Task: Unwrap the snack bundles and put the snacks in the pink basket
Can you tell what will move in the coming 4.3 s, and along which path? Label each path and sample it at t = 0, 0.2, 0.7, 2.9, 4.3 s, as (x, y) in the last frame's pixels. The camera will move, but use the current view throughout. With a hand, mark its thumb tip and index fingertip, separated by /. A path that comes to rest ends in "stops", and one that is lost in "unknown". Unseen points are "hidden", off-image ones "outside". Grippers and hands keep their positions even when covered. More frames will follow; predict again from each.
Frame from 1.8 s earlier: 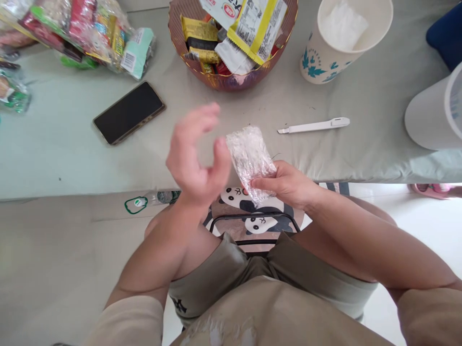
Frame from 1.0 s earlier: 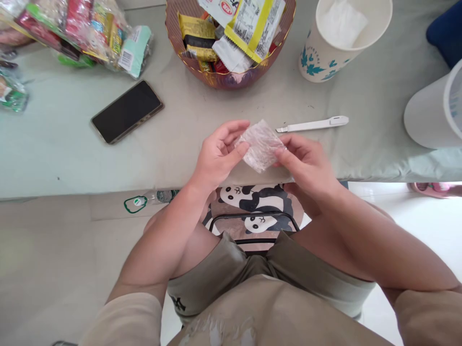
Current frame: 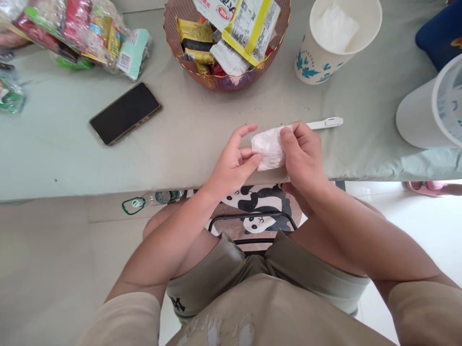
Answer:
mint green snack packet: (132, 54) (132, 54) (132, 54) (132, 54) (219, 112)
left hand: (267, 156)/(258, 129) (263, 149)/(259, 132) (266, 141)/(256, 163) (116, 95)/(164, 122) (164, 109)/(192, 106)
right hand: (279, 122)/(283, 144) (285, 121)/(284, 142) (295, 127)/(280, 149) (149, 39)/(140, 36) (184, 120)/(194, 116)

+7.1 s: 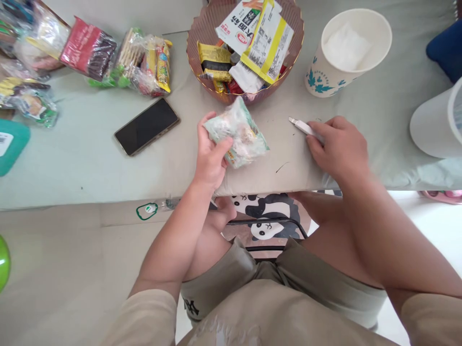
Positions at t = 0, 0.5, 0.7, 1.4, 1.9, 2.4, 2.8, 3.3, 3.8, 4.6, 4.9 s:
mint green snack packet: (237, 134) (257, 144) (258, 147) (259, 150) (258, 150) (253, 148) (252, 150) (259, 153) (260, 154) (263, 163) (263, 163)
clear plastic wrap sheet: (237, 134) (259, 143) (258, 145) (257, 151) (257, 150) (242, 144) (249, 149) (269, 153) (266, 157) (258, 145) (263, 142)
white utility knife: (309, 131) (321, 134) stops
left hand: (231, 134)/(217, 118) (256, 151)/(245, 135) (255, 156)/(247, 131) (249, 153)/(248, 148) (256, 164)/(251, 146) (205, 130)/(206, 135) (199, 146)/(197, 143) (241, 163)/(239, 155) (240, 147)/(240, 151) (198, 108)/(195, 125) (194, 109)/(193, 116)
right hand: (309, 137)/(306, 130) (276, 161)/(268, 152) (283, 160)/(277, 161) (283, 167)/(283, 169) (282, 170)/(280, 171) (293, 162)/(292, 163) (308, 153)/(306, 154) (308, 150)/(306, 147) (298, 145)/(291, 151) (326, 85)/(319, 113) (345, 112)/(351, 110)

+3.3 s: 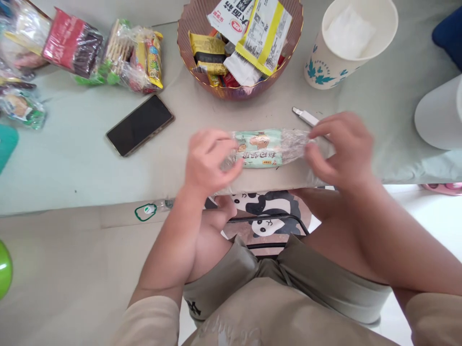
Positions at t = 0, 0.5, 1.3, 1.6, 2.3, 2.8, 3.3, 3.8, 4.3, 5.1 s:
mint green snack packet: (258, 149) (259, 150) (262, 160) (262, 160) (265, 162) (263, 166) stops
clear plastic wrap sheet: (269, 149) (266, 153) (257, 141) (262, 138) (255, 151) (259, 160) (263, 173) (259, 156) (261, 153) (264, 148)
white utility knife: (308, 118) (308, 118) (308, 118) (308, 118) (308, 118) (308, 118) (308, 118) (308, 118) (320, 108) (330, 118)
left hand: (240, 160)/(237, 152) (238, 143)/(238, 148) (191, 103)/(189, 121) (187, 104)/(188, 112) (241, 162)/(232, 165) (235, 214)/(216, 215) (237, 202)/(230, 207) (245, 147)/(243, 130) (243, 150)/(240, 130) (253, 159)/(255, 139)
right hand: (310, 145)/(308, 141) (299, 140)/(291, 146) (328, 72)/(321, 104) (350, 101)/(356, 100) (297, 157)/(297, 163) (305, 181)/(307, 184) (311, 183)/(302, 184) (274, 156)/(268, 134) (319, 143)/(303, 127) (270, 182)/(261, 155)

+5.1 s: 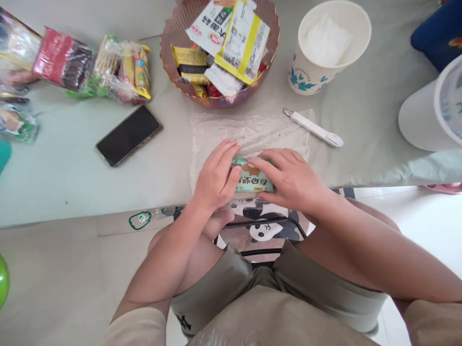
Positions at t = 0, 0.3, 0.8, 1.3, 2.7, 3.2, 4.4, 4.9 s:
mint green snack packet: (252, 175) (254, 172) (247, 53) (204, 81) (200, 65) stops
clear plastic wrap sheet: (250, 152) (250, 152) (250, 152) (250, 152) (267, 164) (252, 153) (246, 168) (246, 167)
left hand: (239, 168)/(241, 147) (236, 167)/(237, 145) (254, 182)/(251, 154) (254, 186)/(254, 157) (222, 141)/(210, 119) (176, 119)/(162, 127) (192, 157)/(193, 162) (173, 158)/(189, 162)
right hand: (259, 189)/(248, 163) (264, 179)/(251, 154) (246, 106)/(260, 1) (218, 86)/(209, 68) (309, 175)/(338, 176) (306, 137)/(330, 129) (302, 167)/(297, 173) (306, 165)/(293, 170)

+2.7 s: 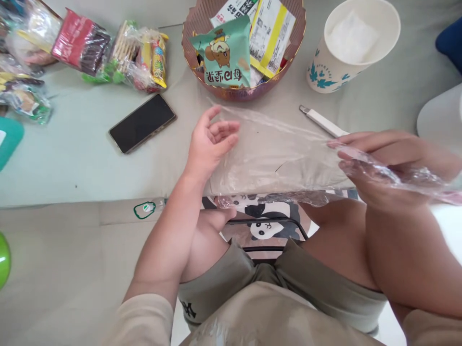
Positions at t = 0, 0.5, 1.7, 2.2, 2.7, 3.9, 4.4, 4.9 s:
clear plastic wrap sheet: (282, 159) (268, 146) (259, 163) (258, 162) (261, 160) (254, 159) (259, 160) (263, 158)
left hand: (237, 134)/(225, 112) (197, 106)/(180, 115) (207, 148)/(206, 153) (189, 147)/(203, 152) (245, 174)/(250, 179) (235, 154)/(226, 131) (227, 154)/(213, 129) (265, 163)/(262, 137)
right hand: (329, 171)/(358, 172) (328, 131)/(352, 126) (315, 165)/(310, 171) (318, 163)/(305, 168) (297, 175)/(290, 175) (272, 164)/(277, 134) (302, 149)/(311, 120) (297, 140)/(300, 118)

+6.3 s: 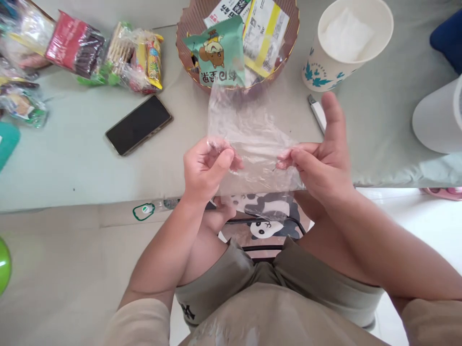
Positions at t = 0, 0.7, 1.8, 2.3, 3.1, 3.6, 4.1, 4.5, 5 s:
clear plastic wrap sheet: (250, 144) (247, 179) (249, 153) (241, 134) (267, 144) (248, 146) (242, 148) (247, 148) (256, 199)
left hand: (235, 150)/(233, 157) (249, 203)/(248, 209) (224, 143)/(226, 115) (187, 121)/(210, 118) (223, 124)/(238, 125) (230, 135)/(231, 136) (227, 133)/(222, 143) (237, 140)/(224, 145) (255, 182)/(244, 170)
right hand: (287, 149)/(318, 94) (274, 176)/(264, 145) (264, 165)/(301, 88) (265, 124)/(301, 55) (295, 124)/(295, 91) (266, 131)/(279, 100) (262, 147)/(271, 112) (268, 150)/(267, 119) (251, 177)/(246, 154)

